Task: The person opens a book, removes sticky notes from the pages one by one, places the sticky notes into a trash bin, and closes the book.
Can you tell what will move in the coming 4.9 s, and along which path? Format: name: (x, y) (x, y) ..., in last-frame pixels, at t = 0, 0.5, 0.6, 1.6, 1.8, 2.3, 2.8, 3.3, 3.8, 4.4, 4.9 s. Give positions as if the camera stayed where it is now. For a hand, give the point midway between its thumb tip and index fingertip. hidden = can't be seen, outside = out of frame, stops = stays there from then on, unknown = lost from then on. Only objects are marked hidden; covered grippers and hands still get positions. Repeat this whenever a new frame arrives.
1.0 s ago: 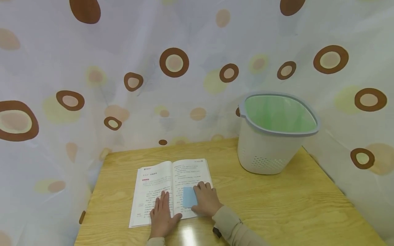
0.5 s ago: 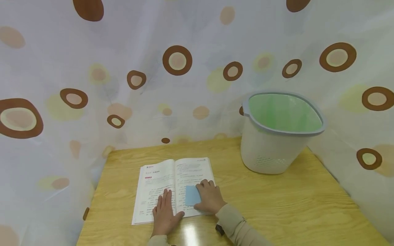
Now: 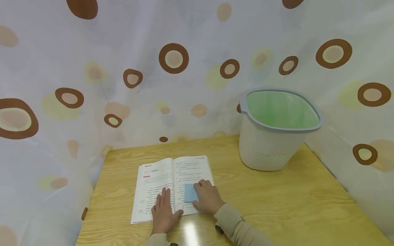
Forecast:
blue sticky note: (192, 193) (195, 189) (194, 189) (249, 120) (281, 93) (286, 95) (283, 98) (281, 107) hidden hidden hidden
right hand: (199, 191) (205, 192) (206, 193) (263, 123) (293, 99) (299, 97) (296, 96) (292, 100) (290, 95) (221, 152) (177, 196)

